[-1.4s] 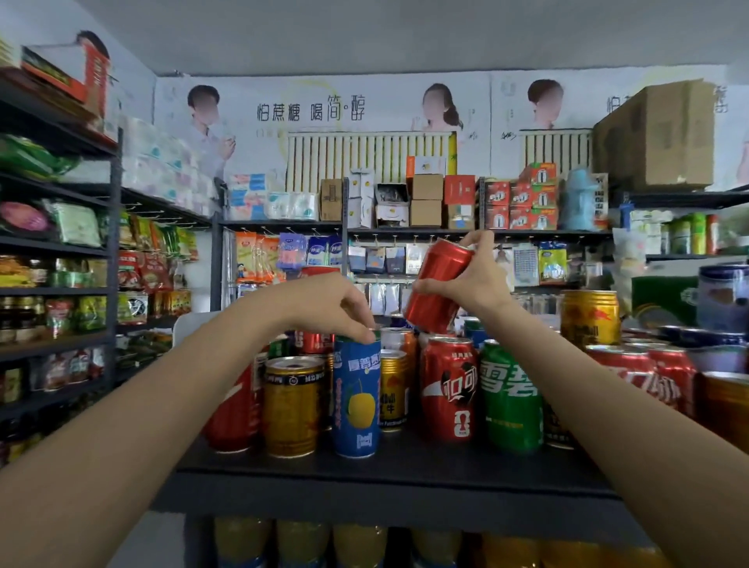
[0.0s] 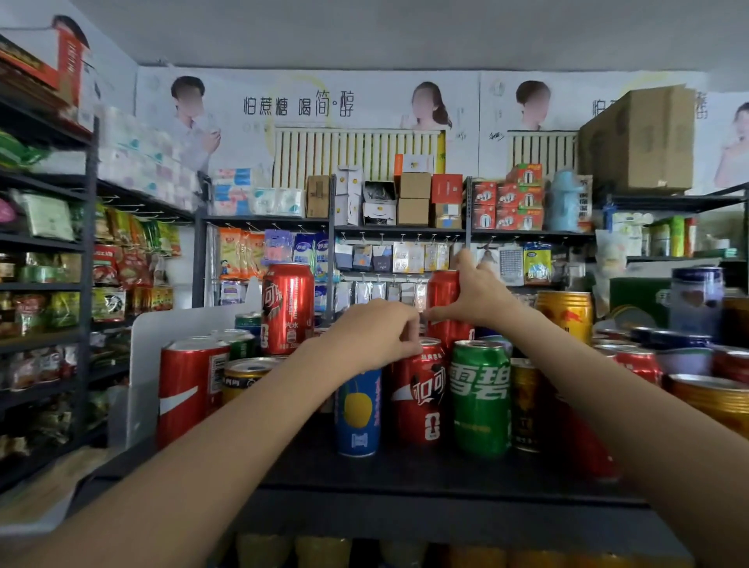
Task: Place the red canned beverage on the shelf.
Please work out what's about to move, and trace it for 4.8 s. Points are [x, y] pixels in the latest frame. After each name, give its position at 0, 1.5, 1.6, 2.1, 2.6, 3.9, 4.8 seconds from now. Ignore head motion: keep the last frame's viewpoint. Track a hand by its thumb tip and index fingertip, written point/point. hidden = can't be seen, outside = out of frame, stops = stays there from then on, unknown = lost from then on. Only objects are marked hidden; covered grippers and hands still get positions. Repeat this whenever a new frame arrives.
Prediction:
gold Red Bull can: hidden [360, 378] [361, 331] [362, 354] [381, 393] hidden hidden
gold Red Bull can: [247, 379] [247, 379] [247, 379] [247, 379] [247, 379] [367, 358] [344, 423]
red Coca-Cola can: [192, 389] [192, 389] [192, 389] [192, 389] [192, 389] [192, 389] [174, 409]
left hand: [424, 343]/[416, 340] [339, 353]/[326, 327] [338, 353]/[326, 327] [327, 370]/[328, 330] [358, 364]/[357, 319] [340, 329]/[335, 274] [229, 376]/[205, 343]
right hand: [420, 318]/[448, 265] [342, 371]/[340, 312] [349, 331]/[350, 271] [351, 344]/[361, 314] [393, 298]/[382, 301] [352, 388]/[388, 306] [266, 374]/[296, 312]

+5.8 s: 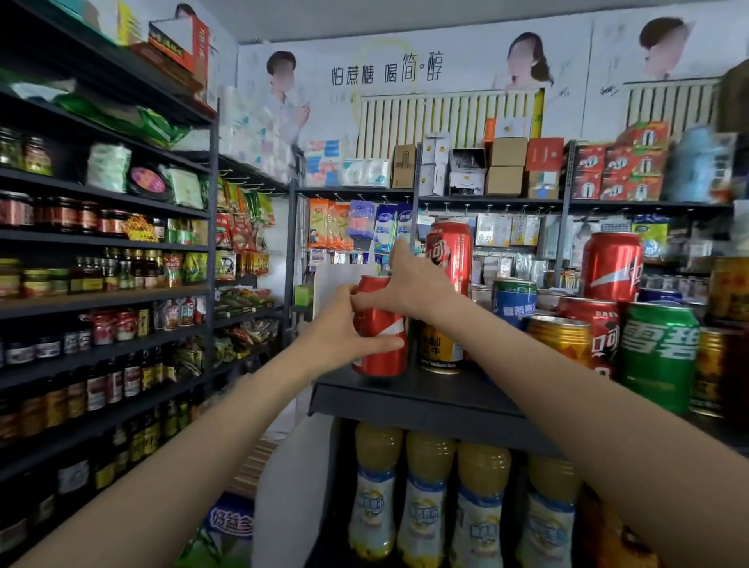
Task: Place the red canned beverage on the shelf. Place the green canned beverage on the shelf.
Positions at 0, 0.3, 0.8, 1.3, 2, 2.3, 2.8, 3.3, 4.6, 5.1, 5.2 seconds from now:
red Coca-Cola can: [380, 328] [364, 330] [369, 327] [370, 327] [372, 329] [371, 329] [329, 323] [365, 325] hidden hidden hidden
red Coca-Cola can: [448, 258] [448, 258] [448, 263] [449, 248] [472, 313] [467, 335] stops
green Sprite can: [401, 324] [401, 324] [401, 324] [401, 324] [401, 324] [401, 324] [390, 324] [413, 191] [394, 330] stops
left hand: [401, 339]/[376, 286] [373, 343]/[361, 288] [385, 333]/[371, 288] [391, 326]/[374, 285] [393, 314]/[376, 288] [391, 312]/[376, 286] [348, 304]/[329, 277] [388, 308]/[371, 283] [410, 321]/[404, 305] [553, 282]/[537, 272] [544, 298]/[531, 286]
right hand: [347, 298]/[389, 252] [429, 213]/[439, 212] [424, 247]/[453, 225] [443, 250]/[454, 197] [460, 302]/[445, 256] [455, 326]/[446, 288] [373, 317]/[378, 279] [411, 176]/[425, 200] [572, 261]/[547, 262] [571, 273]/[552, 270] [556, 283]/[541, 283]

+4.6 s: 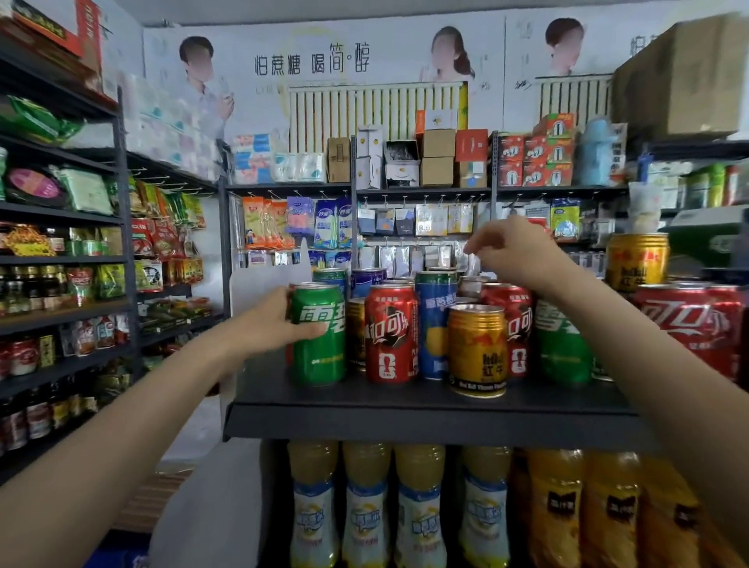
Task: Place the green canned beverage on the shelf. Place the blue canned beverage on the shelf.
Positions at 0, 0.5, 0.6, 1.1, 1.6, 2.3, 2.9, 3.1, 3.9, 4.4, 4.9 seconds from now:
left hand: [331, 324]/[325, 307] [470, 271]/[456, 262] [463, 287]/[452, 275] [450, 284]/[441, 275] [596, 252]/[596, 251] [676, 257]/[692, 248] outside outside outside outside outside
right hand: [484, 249]/[463, 251] [487, 260]/[470, 258] [474, 270]/[461, 271] [515, 236]/[492, 248] [685, 241]/[654, 246] outside/[726, 273] outside outside outside outside outside

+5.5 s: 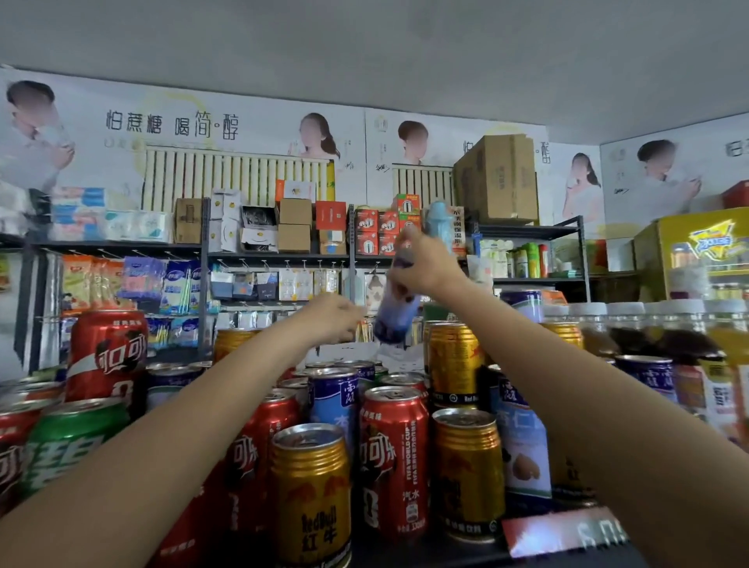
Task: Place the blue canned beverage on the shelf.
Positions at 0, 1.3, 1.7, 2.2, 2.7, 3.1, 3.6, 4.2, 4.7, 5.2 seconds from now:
blue almond drink can: [334, 403] [334, 403] [334, 403] [343, 400] [331, 383] [330, 405] stops
blue almond drink can: [399, 300] [87, 493] [87, 447] stops
red Coca-Cola can: [393, 460] [393, 460] [393, 460] [393, 460] [393, 460] [393, 460] [404, 439] [408, 357] [401, 456] [401, 456]
blue almond drink can: [360, 377] [360, 377] [360, 377] [360, 377] [360, 377] [360, 377] [360, 377] [360, 377] [358, 310] [356, 251]
left hand: [370, 305]/[362, 311] [114, 458]/[91, 410] [201, 363]/[197, 326] [302, 406]/[295, 391] [285, 364]/[288, 363] [336, 370]/[335, 350] [351, 389]/[356, 371] [353, 365]/[350, 363] [379, 366]/[353, 350] [321, 208]/[315, 217]
right hand: [383, 273]/[394, 245] [125, 403]/[123, 368] [315, 367]/[305, 354] [313, 377]/[317, 365] [302, 335]/[321, 329] [328, 348]/[331, 352] [388, 416]/[380, 360] [397, 326]/[400, 280] [384, 389]/[380, 353] [395, 263]/[395, 254]

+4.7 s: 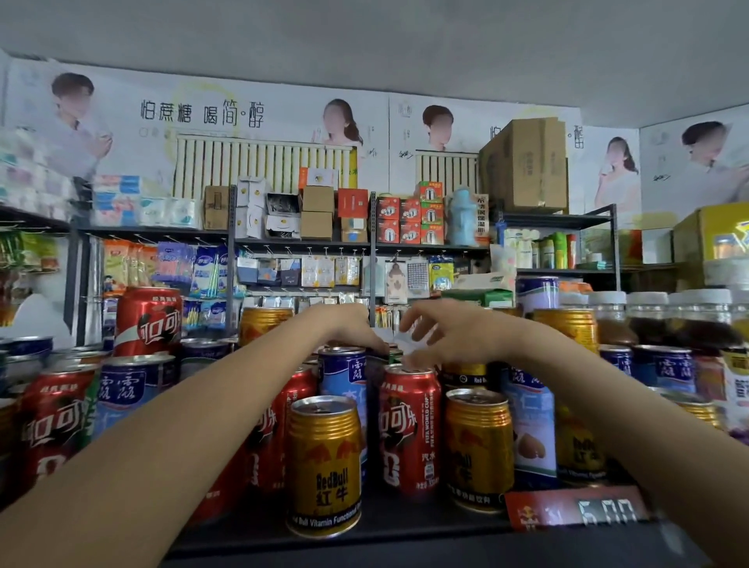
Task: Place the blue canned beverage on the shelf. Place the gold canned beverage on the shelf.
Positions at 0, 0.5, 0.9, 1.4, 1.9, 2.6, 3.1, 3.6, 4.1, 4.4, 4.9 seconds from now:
blue almond drink can: [362, 292] [366, 234] [376, 306] [361, 341] [374, 377] [374, 377] hidden hidden hidden hidden hidden
gold Red Bull can: [466, 370] [466, 370] [466, 370] [466, 370] [466, 370] [482, 274] [476, 300] [467, 347] stops
left hand: [392, 346]/[368, 331] [339, 193]/[333, 202] [342, 305]/[337, 281] [333, 315]/[351, 289] [378, 329]/[388, 328] [429, 345]/[415, 358] [416, 358]/[414, 357] [412, 355]/[413, 357] [451, 355]/[450, 362] [478, 396]/[476, 394] [499, 406]/[474, 402]
right hand: [394, 365]/[393, 333] [409, 247]/[410, 238] [363, 249]/[380, 241] [350, 313]/[362, 308] [427, 278]/[434, 278] [459, 249]/[489, 223] [444, 280]/[471, 257] [430, 329]/[456, 299] [458, 310]/[470, 296] [552, 342]/[534, 343] [569, 430]/[595, 375]

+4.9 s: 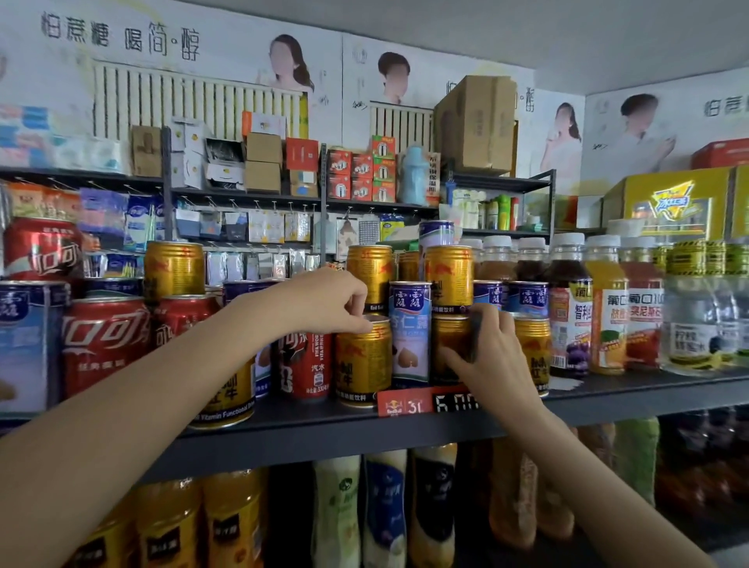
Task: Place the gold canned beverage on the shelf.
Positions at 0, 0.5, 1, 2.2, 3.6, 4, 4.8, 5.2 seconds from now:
gold Red Bull can: [449, 279] [449, 279] [449, 279] [449, 279] [462, 229] [407, 210] [363, 253] [371, 281]
left hand: [378, 324]/[358, 320] [388, 308]/[371, 310] [322, 293]/[321, 279] [347, 284]/[365, 243] [378, 269]/[391, 265] [379, 243]/[381, 208] [375, 246]/[363, 236] [385, 277]/[367, 252]
right hand: [441, 345]/[466, 301] [449, 325]/[478, 256] [349, 270]/[371, 245] [366, 255]/[376, 243] [443, 210]/[469, 186] [395, 190]/[416, 167] [453, 262]/[405, 254] [442, 254]/[409, 248]

